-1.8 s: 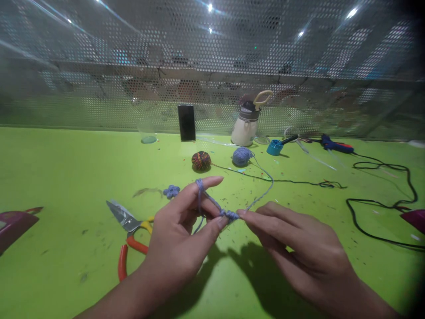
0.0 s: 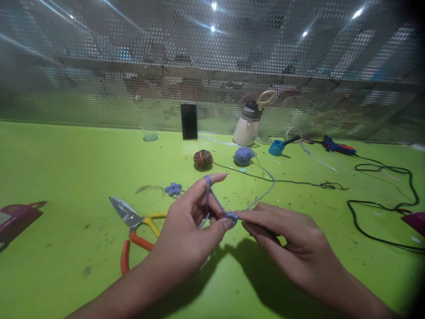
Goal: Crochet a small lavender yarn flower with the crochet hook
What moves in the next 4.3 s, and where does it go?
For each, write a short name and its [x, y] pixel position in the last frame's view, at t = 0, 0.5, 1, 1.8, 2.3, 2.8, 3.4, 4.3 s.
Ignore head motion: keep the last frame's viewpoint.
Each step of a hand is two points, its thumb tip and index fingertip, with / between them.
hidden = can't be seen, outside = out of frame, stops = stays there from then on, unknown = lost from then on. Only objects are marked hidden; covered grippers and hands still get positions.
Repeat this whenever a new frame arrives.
crochet hook with green handle: [248, 222] [250, 221] [239, 218] [256, 223] [259, 225] [261, 227] stops
unfinished lavender crochet flower: [231, 218] [233, 218] [228, 210] [235, 225] [236, 228] [234, 230] [229, 230] [230, 231]
left hand: [236, 216]/[225, 177] [236, 217]/[229, 177] [226, 217]/[237, 180] [241, 229]/[232, 178] [242, 226]/[234, 183] [236, 230]/[236, 189] [228, 225]/[229, 202] [232, 227]/[243, 190]
right hand: [254, 228]/[232, 220] [247, 226]/[230, 219] [234, 222]/[224, 211] [254, 227]/[243, 217] [263, 230]/[251, 223] [264, 230]/[254, 228] [267, 231]/[256, 231] [263, 231]/[253, 232]

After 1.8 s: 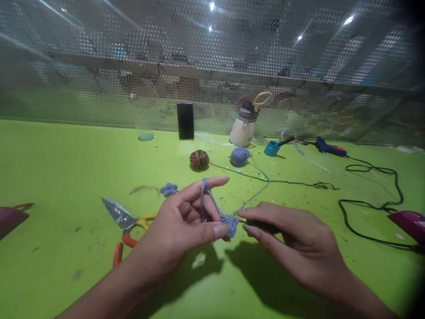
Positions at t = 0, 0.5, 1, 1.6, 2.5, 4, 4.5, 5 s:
crochet hook with green handle: [251, 223] [254, 226] [256, 228] [257, 230] [257, 229] [257, 226] [253, 224] [256, 229]
unfinished lavender crochet flower: [230, 226] [231, 229] [229, 232] [223, 232] [225, 233] [224, 224] stops
left hand: [236, 230]/[227, 179] [237, 227]/[229, 184] [231, 231]/[231, 190] [223, 227]/[224, 203] [227, 228]/[238, 191] [227, 215]/[238, 193] [232, 224]/[236, 191] [229, 220]/[237, 198]
right hand: [249, 228]/[238, 218] [258, 230]/[246, 224] [259, 231]/[249, 229] [262, 232]/[251, 232] [258, 232]/[248, 233] [261, 229]/[248, 229] [263, 230]/[247, 227] [262, 231]/[251, 231]

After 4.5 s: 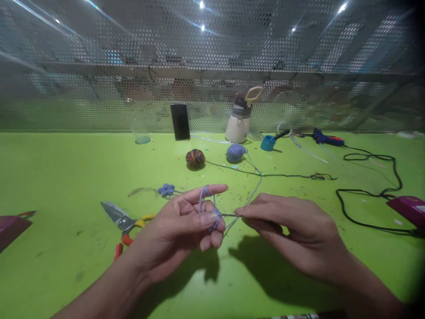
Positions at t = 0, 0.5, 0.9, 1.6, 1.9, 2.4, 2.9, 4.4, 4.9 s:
crochet hook with green handle: [243, 217] [246, 221] [242, 221] [233, 215] [234, 215] [241, 216] [233, 216] [237, 208] [235, 208]
unfinished lavender crochet flower: [214, 220] [215, 218] [221, 227] [220, 212] [219, 220] [213, 221] [215, 220] [226, 216] [224, 215]
left hand: [221, 218]/[226, 187] [218, 214]/[226, 192] [226, 222]/[230, 202] [220, 221]/[220, 182] [225, 215]/[217, 181] [218, 214]/[214, 183] [221, 215]/[217, 213] [227, 215]/[213, 189] [227, 214]/[216, 199]
right hand: [253, 222]/[237, 220] [253, 223]/[241, 223] [241, 227]/[234, 222] [231, 219]/[218, 202] [230, 221]/[222, 204] [243, 221]/[231, 214] [233, 222]/[227, 219] [229, 214]/[230, 216] [229, 211]/[229, 214]

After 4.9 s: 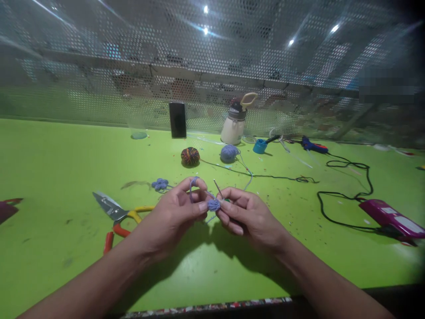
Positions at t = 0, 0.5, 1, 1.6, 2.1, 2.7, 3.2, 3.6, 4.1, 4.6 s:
unfinished lavender crochet flower: [213, 205] [214, 205] [212, 214] [211, 212] [212, 204] [213, 206] [213, 204] [211, 202] [219, 201] [217, 202]
left hand: [216, 203]/[207, 191] [217, 203]/[209, 184] [212, 216]/[212, 191] [214, 211]/[203, 195] [215, 208]/[203, 197] [218, 207]/[204, 201] [215, 205]/[206, 203] [212, 201]/[205, 199] [216, 201]/[217, 186] [216, 201]/[214, 183]

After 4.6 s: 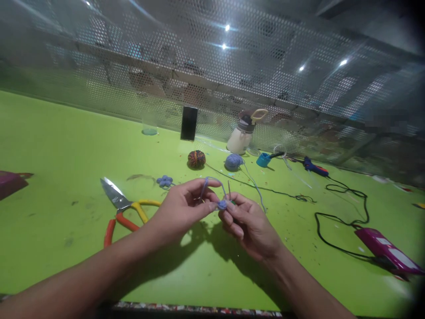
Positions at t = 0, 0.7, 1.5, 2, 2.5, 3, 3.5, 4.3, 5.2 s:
crochet hook with green handle: [230, 200] [229, 202] [225, 205] [221, 207] [222, 217] [224, 217] [225, 213] [223, 211] [220, 215]
unfinished lavender crochet flower: [222, 205] [221, 208] [216, 207] [214, 211] [214, 228] [216, 226] [214, 212] [213, 207] [212, 218]
left hand: [222, 204]/[221, 187] [222, 207]/[214, 187] [219, 204]/[218, 168] [212, 199]/[204, 162] [200, 187]/[203, 170] [193, 173]/[189, 191] [214, 194]/[219, 168] [219, 209]/[207, 163] [205, 193]/[206, 183]
right hand: [225, 204]/[225, 205] [223, 203]/[224, 204] [224, 210]/[219, 208] [219, 211]/[214, 211] [218, 223]/[216, 225] [220, 222]/[219, 222] [218, 218]/[214, 216] [220, 215]/[209, 205] [222, 222]/[214, 213]

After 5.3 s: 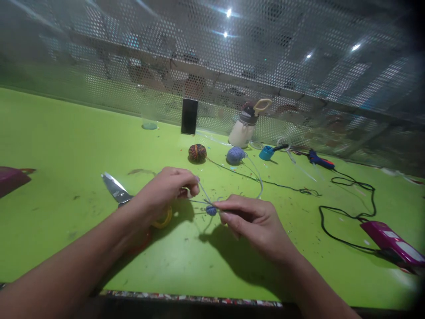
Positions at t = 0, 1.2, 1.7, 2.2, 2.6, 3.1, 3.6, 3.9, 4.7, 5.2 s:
crochet hook with green handle: [220, 209] [222, 205] [225, 200] [237, 188] [246, 182] [258, 177] [253, 182] [243, 184] [245, 210] [220, 224]
unfinished lavender crochet flower: [211, 211] [215, 204] [213, 200] [209, 203] [209, 207] [209, 206] [209, 204] [203, 203] [189, 200] [196, 189]
left hand: [201, 185]/[201, 191] [219, 209]/[227, 179] [219, 201]/[209, 192] [217, 208]/[222, 183] [218, 212]/[210, 201] [213, 207]/[223, 197] [212, 209]/[221, 204] [216, 211]/[212, 208] [202, 167]/[196, 192] [192, 171]/[204, 177]
right hand: [221, 217]/[212, 208] [217, 209]/[218, 205] [221, 203]/[216, 191] [234, 191]/[229, 182] [245, 186]/[237, 176] [253, 177]/[248, 169] [245, 177]/[243, 181] [232, 185]/[234, 191] [234, 209]/[228, 212] [217, 225]/[211, 223]

